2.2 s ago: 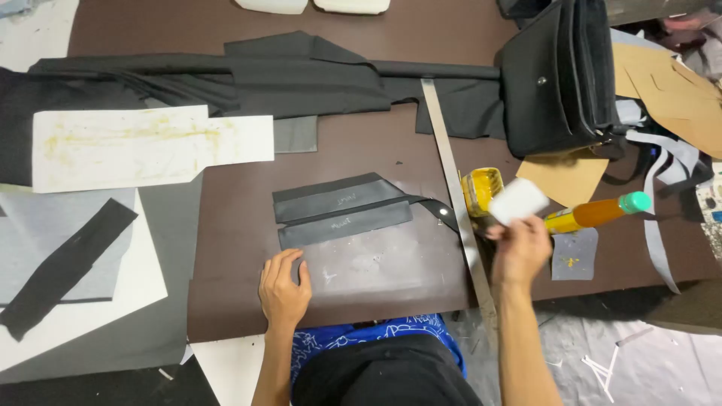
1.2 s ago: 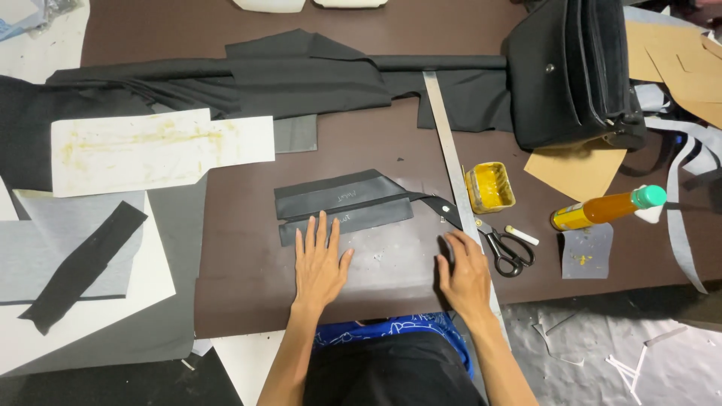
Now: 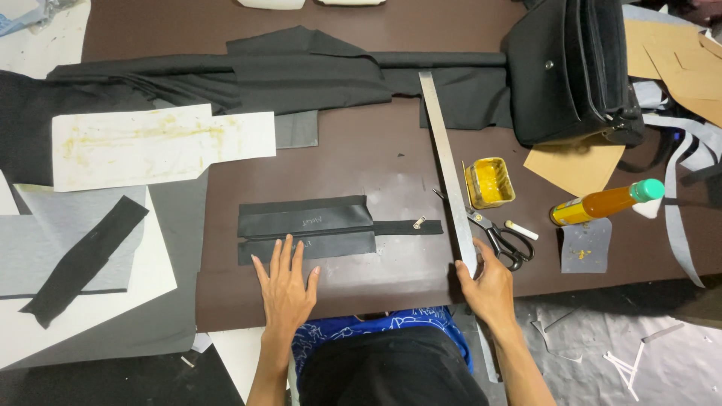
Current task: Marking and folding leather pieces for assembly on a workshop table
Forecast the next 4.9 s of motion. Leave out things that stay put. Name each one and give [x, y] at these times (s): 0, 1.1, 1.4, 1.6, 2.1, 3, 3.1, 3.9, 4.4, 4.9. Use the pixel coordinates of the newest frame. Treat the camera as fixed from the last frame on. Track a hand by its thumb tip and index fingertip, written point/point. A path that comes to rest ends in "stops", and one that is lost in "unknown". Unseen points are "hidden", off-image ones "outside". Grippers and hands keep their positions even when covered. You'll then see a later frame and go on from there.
black leather panel with zipper: [307, 230] [315, 245] [347, 257] [358, 262] [341, 247] [335, 246] stops
long steel ruler: [458, 212] [443, 192] stops
left hand: [318, 268]/[303, 245] [323, 271]/[327, 253] [320, 272]/[330, 257] [323, 274]/[338, 258] [311, 245]/[306, 226] [315, 305]/[307, 299] [300, 311]/[296, 312] [327, 313]/[311, 328] [317, 307]/[300, 321] [312, 308]/[297, 315]
right hand: [458, 263]/[474, 240] [384, 233]/[383, 232] [394, 225]/[389, 217] [404, 225]/[397, 212] [405, 241]/[408, 218] [379, 223]/[380, 198] stops

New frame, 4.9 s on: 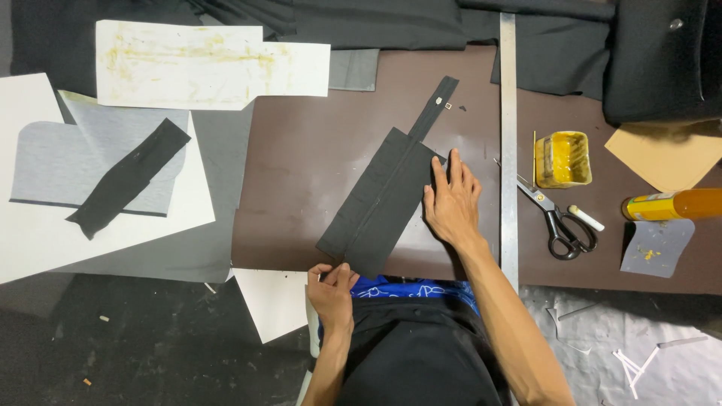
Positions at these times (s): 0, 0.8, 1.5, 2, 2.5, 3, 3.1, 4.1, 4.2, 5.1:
left hand: [346, 264]/[330, 268] [342, 263]/[327, 262] [345, 263]/[330, 261] [332, 265]/[328, 261] [342, 263]/[328, 261] [349, 265]/[331, 265] [353, 266]/[335, 269] [362, 274]/[345, 275] [361, 275]/[346, 274] [369, 275]/[344, 273]

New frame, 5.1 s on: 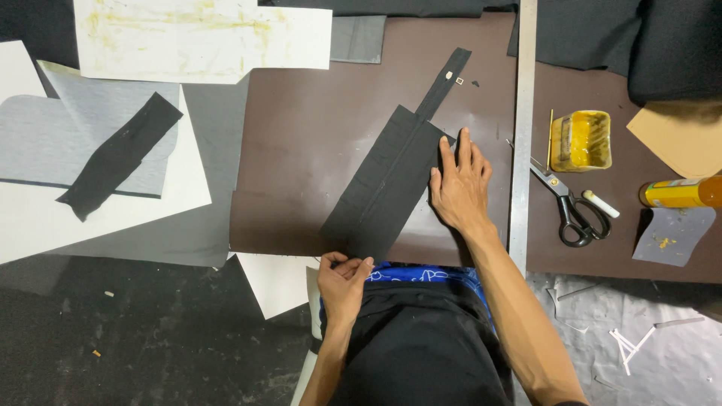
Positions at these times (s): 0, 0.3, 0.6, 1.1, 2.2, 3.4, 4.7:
black leather panel with zipper: [386, 185] [386, 186] [386, 184] [386, 185] [383, 184] [381, 189] [408, 245]
left hand: [372, 261]/[346, 258] [367, 262]/[348, 259] [371, 265]/[346, 259] [367, 260]/[346, 257] [350, 251]/[334, 251] [385, 254]/[382, 225] [394, 220]/[379, 196]
right hand: [434, 171]/[442, 142] [434, 171]/[442, 142] [434, 171]/[442, 142] [435, 170]/[442, 142] [441, 172]/[452, 130] [446, 158]/[441, 130] [448, 291]/[448, 279]

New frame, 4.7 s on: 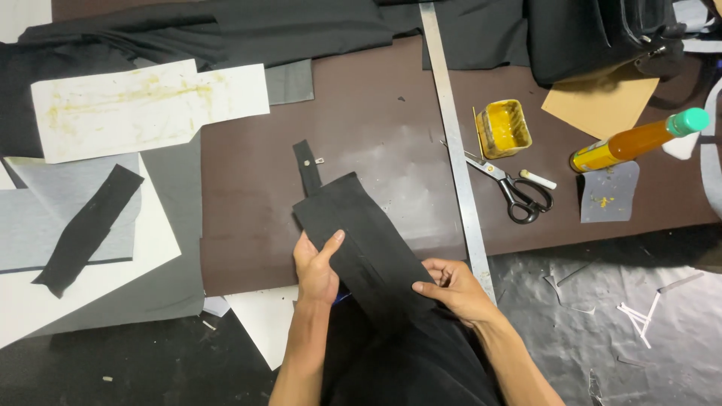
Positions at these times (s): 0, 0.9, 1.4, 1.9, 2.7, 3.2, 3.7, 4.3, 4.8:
black leather panel with zipper: [363, 250] [373, 182] [375, 181] [355, 203] [373, 197] stops
left hand: [342, 230]/[327, 211] [278, 235]/[216, 239] [334, 196]/[331, 169] [318, 235]/[305, 211] [304, 233]/[293, 216] [306, 210]/[307, 199] [303, 198]/[291, 187] [314, 241]/[298, 230] [318, 239]/[300, 224]
right hand: [411, 286]/[410, 275] [437, 179]/[457, 147] [421, 197]/[423, 171] [434, 211]/[442, 192] [443, 204]/[447, 183] [358, 240]/[353, 223] [357, 237]/[353, 222] [357, 237]/[354, 223] [333, 240]/[325, 220]

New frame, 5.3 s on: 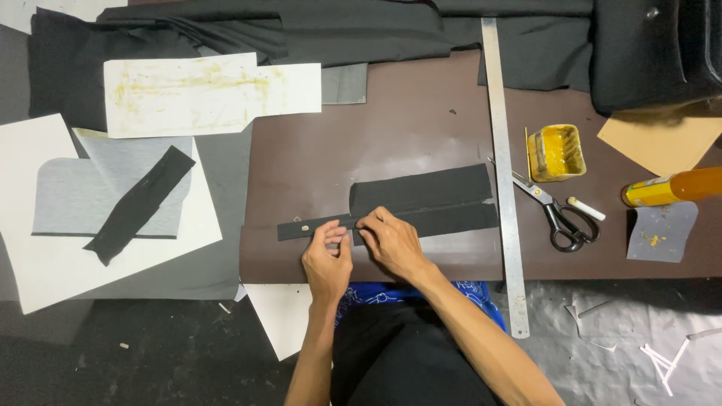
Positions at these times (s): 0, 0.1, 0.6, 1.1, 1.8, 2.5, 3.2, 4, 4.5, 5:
black leather panel with zipper: [421, 205] [421, 205] [420, 205] [419, 205] [419, 204] [419, 204] [421, 205] [422, 205] [402, 216] [380, 214]
left hand: [347, 238]/[338, 223] [340, 236]/[345, 221] [335, 235]/[334, 208] [347, 228]/[335, 208] [353, 228]/[334, 207] [357, 231]/[338, 208] [360, 230]/[341, 210] [357, 232]/[355, 225] [347, 252]/[336, 261] [322, 222]/[306, 226]
right hand: [362, 233]/[360, 228] [361, 232]/[359, 227] [360, 229]/[360, 230] [363, 233]/[360, 234] [375, 241]/[371, 243] [366, 245]/[365, 245] [383, 241]/[386, 239] [396, 239]/[404, 217] [372, 245]/[373, 226] [419, 232]/[425, 214]

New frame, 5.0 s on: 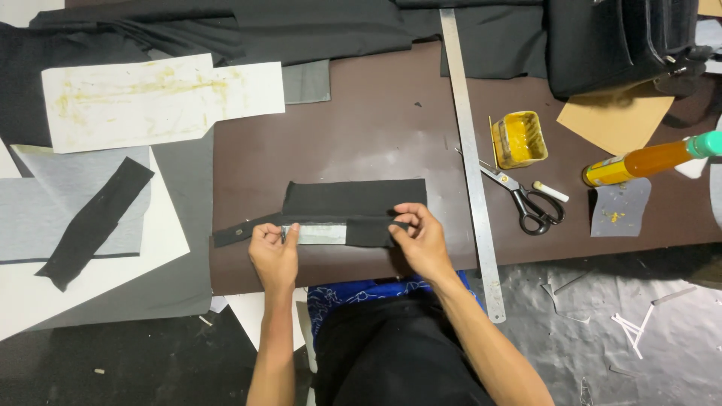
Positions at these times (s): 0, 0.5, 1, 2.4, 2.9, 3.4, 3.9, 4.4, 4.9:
black leather panel with zipper: [353, 214] [347, 206] [347, 200] stops
left hand: [294, 227]/[278, 232] [286, 211]/[270, 213] [287, 211]/[270, 213] [397, 226]/[410, 212] stops
right hand: [393, 230]/[397, 211] [511, 229]/[519, 206] [557, 234]/[560, 212] [423, 217]/[423, 217] [428, 216]/[425, 210] [427, 212]/[421, 201] [427, 213]/[420, 205] [423, 209]/[418, 207] [423, 213]/[424, 212]

